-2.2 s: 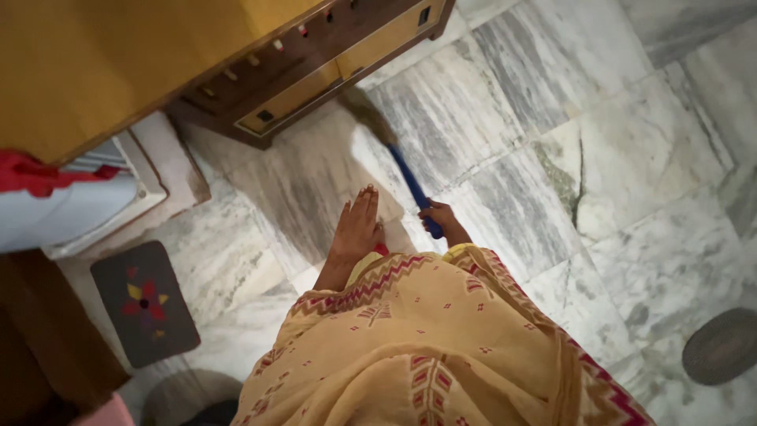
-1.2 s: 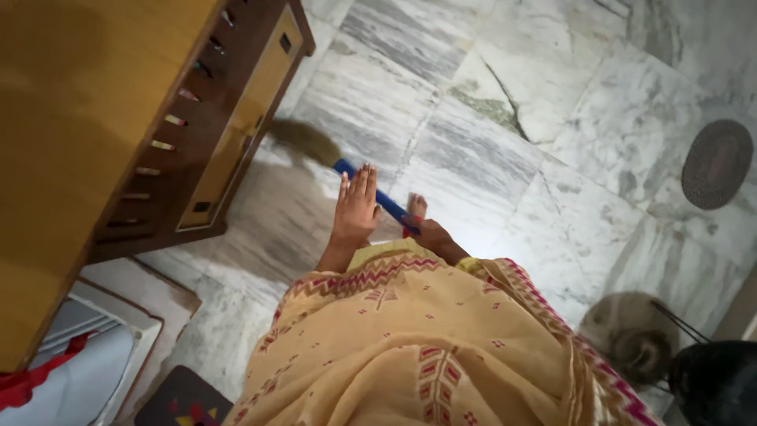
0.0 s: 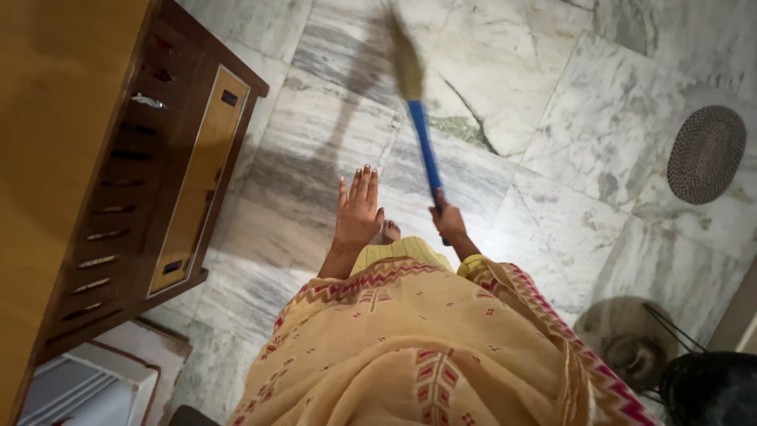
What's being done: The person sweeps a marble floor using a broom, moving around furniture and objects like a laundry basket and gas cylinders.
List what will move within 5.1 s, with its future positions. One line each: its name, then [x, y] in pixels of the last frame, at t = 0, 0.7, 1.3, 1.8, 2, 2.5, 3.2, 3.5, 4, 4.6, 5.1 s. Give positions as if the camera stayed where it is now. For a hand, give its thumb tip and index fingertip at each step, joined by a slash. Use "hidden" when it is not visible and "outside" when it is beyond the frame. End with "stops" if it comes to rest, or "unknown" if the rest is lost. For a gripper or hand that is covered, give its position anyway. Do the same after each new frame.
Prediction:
grass broom with blue handle: [415, 108] [394, 121] [343, 50] [341, 67] [400, 51] outside outside outside outside outside outside
left hand: [382, 210]/[373, 171] [350, 152]/[340, 108] [316, 106]/[310, 63] [295, 91]/[287, 51] [281, 67]/[274, 30] [263, 30]/outside outside outside outside outside outside
right hand: [430, 210]/[437, 189] [423, 186]/[427, 177] [378, 149]/[380, 129] [371, 140]/[375, 130] [392, 109]/[396, 115] [352, 82]/[355, 67] [385, 33]/[390, 29] outside [351, 7]/outside outside outside

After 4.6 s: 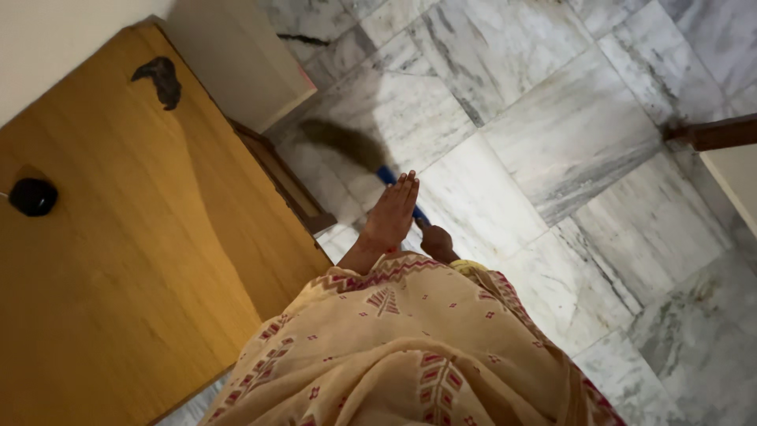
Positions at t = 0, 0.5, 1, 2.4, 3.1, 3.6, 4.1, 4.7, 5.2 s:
grass broom with blue handle: [383, 173] [468, 132] [356, 120] outside outside outside outside outside outside
left hand: [411, 213]/[415, 179] [392, 197]/[401, 166] [386, 164]/[387, 130] outside outside outside outside outside outside
right hand: [423, 233]/[423, 217] [440, 189]/[455, 181] [410, 169]/[411, 166] [439, 81]/[436, 60] [421, 10]/[428, 0] outside outside outside outside

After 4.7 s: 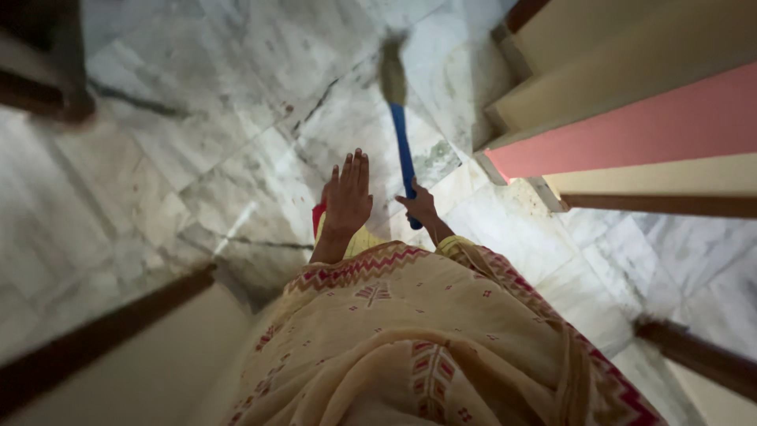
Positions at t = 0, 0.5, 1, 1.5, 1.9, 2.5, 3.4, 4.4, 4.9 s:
grass broom with blue handle: [396, 111] [375, 104] [428, 48] [440, 14] [481, 44] [456, 123] [438, 204] [524, 234] [517, 242]
left hand: [368, 196]/[362, 156] [341, 115]/[349, 67] [344, 78]/[357, 29] [401, 6]/outside outside outside [443, 82]/[481, 93] [480, 169]/[519, 180] [543, 209]/[575, 234]
right hand: [397, 197]/[412, 179] [382, 175]/[392, 169] [380, 116]/[397, 109] [437, 54]/[435, 59] [458, 78]/[454, 83] [409, 130]/[414, 136] [382, 178]/[387, 190] [432, 212]/[451, 228] [453, 244]/[469, 250]

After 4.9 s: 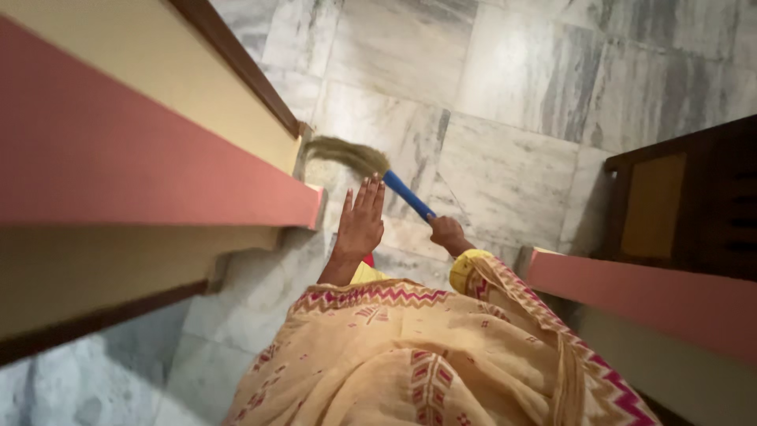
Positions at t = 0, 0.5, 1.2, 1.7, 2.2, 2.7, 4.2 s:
grass broom with blue handle: [389, 179] [382, 114] [458, 109] [526, 134] [470, 180] [530, 75] [610, 119]
left hand: [377, 221]/[379, 183] [347, 171]/[353, 135] [354, 150]/[364, 114] [384, 135]/[397, 96] [446, 140]/[438, 87] [501, 127]/[495, 69] [530, 54]/outside
right hand: [433, 231]/[426, 211] [426, 216]/[428, 189] [472, 192]/[477, 169] [474, 204]/[465, 210] [427, 206]/[426, 202] [487, 176]/[492, 174] [507, 159]/[511, 165]

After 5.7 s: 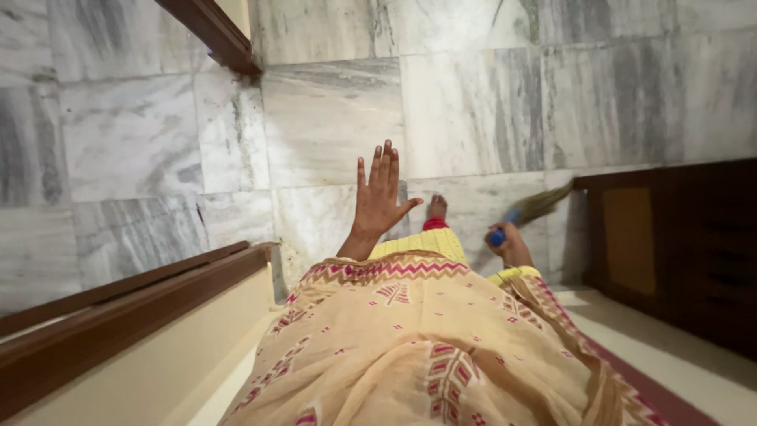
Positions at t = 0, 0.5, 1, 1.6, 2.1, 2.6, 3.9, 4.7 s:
grass broom with blue handle: [516, 214] [461, 73] [617, 77] [512, 69] [609, 15] [511, 36] outside [413, 44]
left hand: [424, 201]/[392, 149] [475, 152]/[438, 102] [518, 121]/[486, 68] [515, 109]/[485, 61] [514, 56]/[488, 1] [492, 8]/outside outside outside
right hand: [490, 221]/[491, 224] [469, 147]/[469, 147] [558, 171]/[562, 172] [500, 129]/[501, 131] [549, 120]/[560, 118] [477, 93]/[479, 97] outside outside

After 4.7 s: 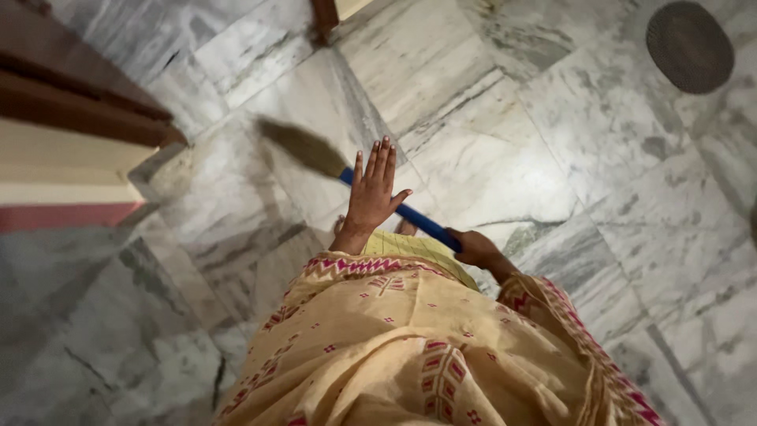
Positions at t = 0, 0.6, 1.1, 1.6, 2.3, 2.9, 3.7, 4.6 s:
grass broom with blue handle: [348, 175] [438, 191] [459, 89] [340, 204] [458, 102] [239, 185] [432, 103] [244, 156]
left hand: [412, 193]/[391, 146] [389, 193]/[341, 146] [407, 192]/[363, 139] [339, 176]/[279, 149] [264, 220]/[197, 212] [257, 239]/[196, 227] [258, 238]/[194, 220] [269, 209]/[207, 191]
right hand: [453, 255]/[443, 233] [497, 250]/[488, 227] [473, 203]/[484, 180] [421, 244]/[409, 230] [430, 184]/[453, 164] [306, 217]/[303, 209] [425, 146]/[426, 154] [307, 193]/[306, 188]

